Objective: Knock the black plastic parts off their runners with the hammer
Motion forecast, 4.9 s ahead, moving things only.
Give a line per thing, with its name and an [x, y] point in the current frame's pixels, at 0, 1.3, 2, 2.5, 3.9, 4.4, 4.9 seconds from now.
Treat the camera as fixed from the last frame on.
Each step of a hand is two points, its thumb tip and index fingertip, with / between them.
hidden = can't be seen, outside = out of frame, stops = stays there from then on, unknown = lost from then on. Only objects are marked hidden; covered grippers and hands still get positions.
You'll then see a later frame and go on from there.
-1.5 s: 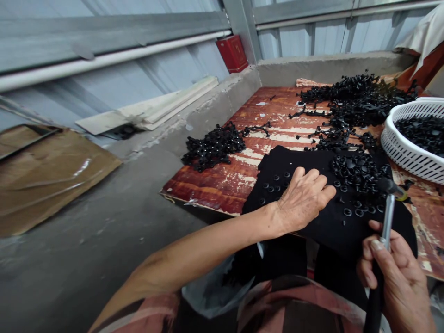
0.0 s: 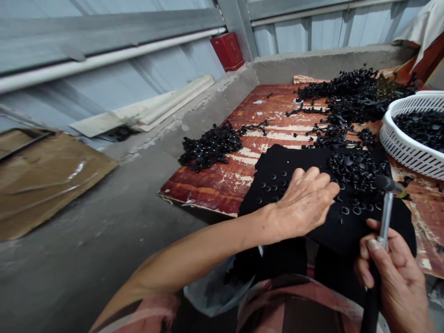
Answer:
left hand: [327, 200]/[326, 201] [315, 197]/[315, 196] [333, 183]/[334, 184] [297, 194]/[296, 201] [296, 216]/[295, 222] [321, 207]/[319, 208] [332, 187]/[334, 190]

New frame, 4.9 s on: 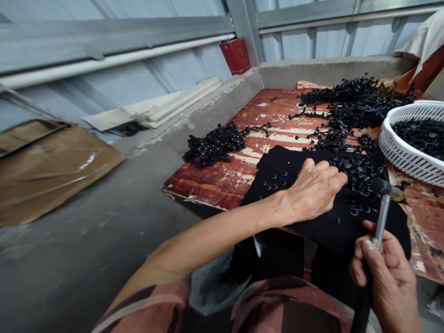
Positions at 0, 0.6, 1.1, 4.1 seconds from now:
small hammer with yellow tip: [379, 233] [380, 232] [378, 234] [397, 233]
left hand: [331, 188]/[332, 191] [287, 213]/[286, 220] [348, 201]/[351, 203] [332, 185]/[355, 191]
right hand: [365, 239]/[365, 226] [363, 238]/[364, 225] [365, 237]/[365, 225] [403, 237]/[376, 227]

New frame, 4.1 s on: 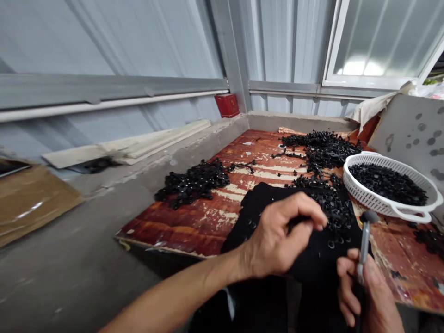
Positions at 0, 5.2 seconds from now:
left hand: [311, 223]/[325, 227] [237, 236]/[228, 251]

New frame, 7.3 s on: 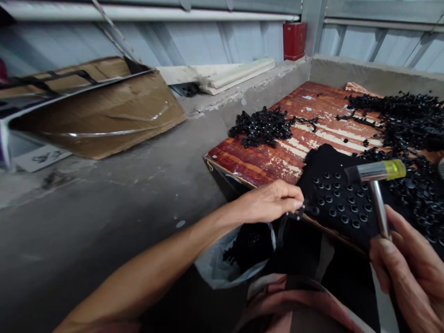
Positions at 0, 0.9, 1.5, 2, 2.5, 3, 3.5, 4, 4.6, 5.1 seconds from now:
small hammer with yellow tip: hidden [347, 226] [395, 252] [392, 253] [372, 237] [349, 219] [348, 218] [389, 234] [393, 235] [408, 251]
black plastic branched runner: [301, 211] [312, 233] [308, 198] [307, 197] [308, 197] [306, 196] [307, 196] [312, 212] [333, 250] [311, 227]
left hand: [301, 206]/[299, 217] [334, 245]/[318, 240] [316, 198]/[309, 197] [315, 196]/[308, 196] [316, 197]/[307, 195] [317, 197]/[309, 196] [316, 198]/[306, 197] [312, 214]/[313, 216] [332, 248]/[328, 231] [327, 216]/[319, 221]

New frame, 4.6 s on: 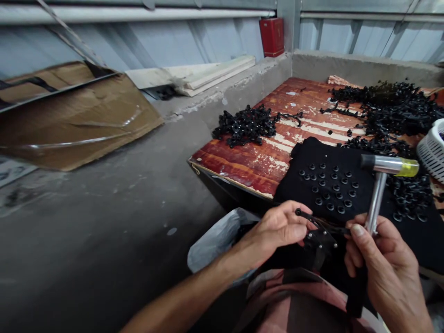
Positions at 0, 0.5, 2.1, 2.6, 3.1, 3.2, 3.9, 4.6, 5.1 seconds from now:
small hammer with yellow tip: [373, 215] [389, 228] [375, 227] [351, 218] [348, 219] [347, 219] [344, 218] [365, 217] [397, 241]
black plastic branched runner: [319, 235] [298, 217] [297, 211] [295, 209] [298, 210] [294, 210] [291, 208] [337, 240] [327, 229]
left hand: [315, 232]/[315, 218] [312, 204]/[305, 210] [309, 194]/[305, 198] [308, 193]/[305, 198] [308, 194]/[306, 201] [308, 193]/[306, 203] [304, 194]/[301, 207] [331, 235]/[323, 240] [326, 211]/[314, 225]
right hand: [351, 228]/[352, 224] [366, 241]/[362, 233] [380, 260]/[380, 224] [374, 262]/[367, 227] unknown

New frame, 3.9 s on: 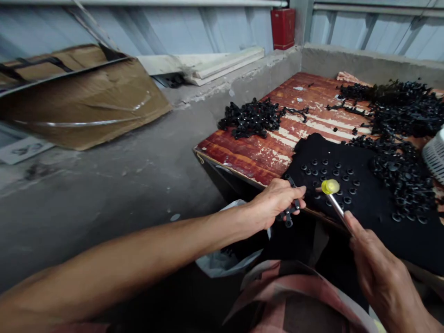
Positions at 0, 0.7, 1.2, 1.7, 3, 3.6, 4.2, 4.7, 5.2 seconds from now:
small hammer with yellow tip: [343, 216] [363, 217] [394, 243] [389, 247] [370, 230] [368, 226] hidden hidden hidden
black plastic branched runner: [291, 203] [335, 237] [325, 226] [323, 226] [323, 226] [323, 225] [322, 224] hidden hidden
left hand: [305, 191]/[301, 203] [328, 232]/[321, 237] [325, 209]/[313, 221] [326, 207]/[312, 221] [323, 210]/[312, 219] [323, 210]/[311, 219] [320, 210]/[311, 215] [319, 109]/[316, 104] [383, 152]/[388, 148]
right hand: [364, 261]/[356, 226] [350, 232]/[346, 230] [378, 252]/[373, 244] [376, 257]/[370, 250] [377, 270]/[380, 233] [384, 272]/[384, 234] unknown

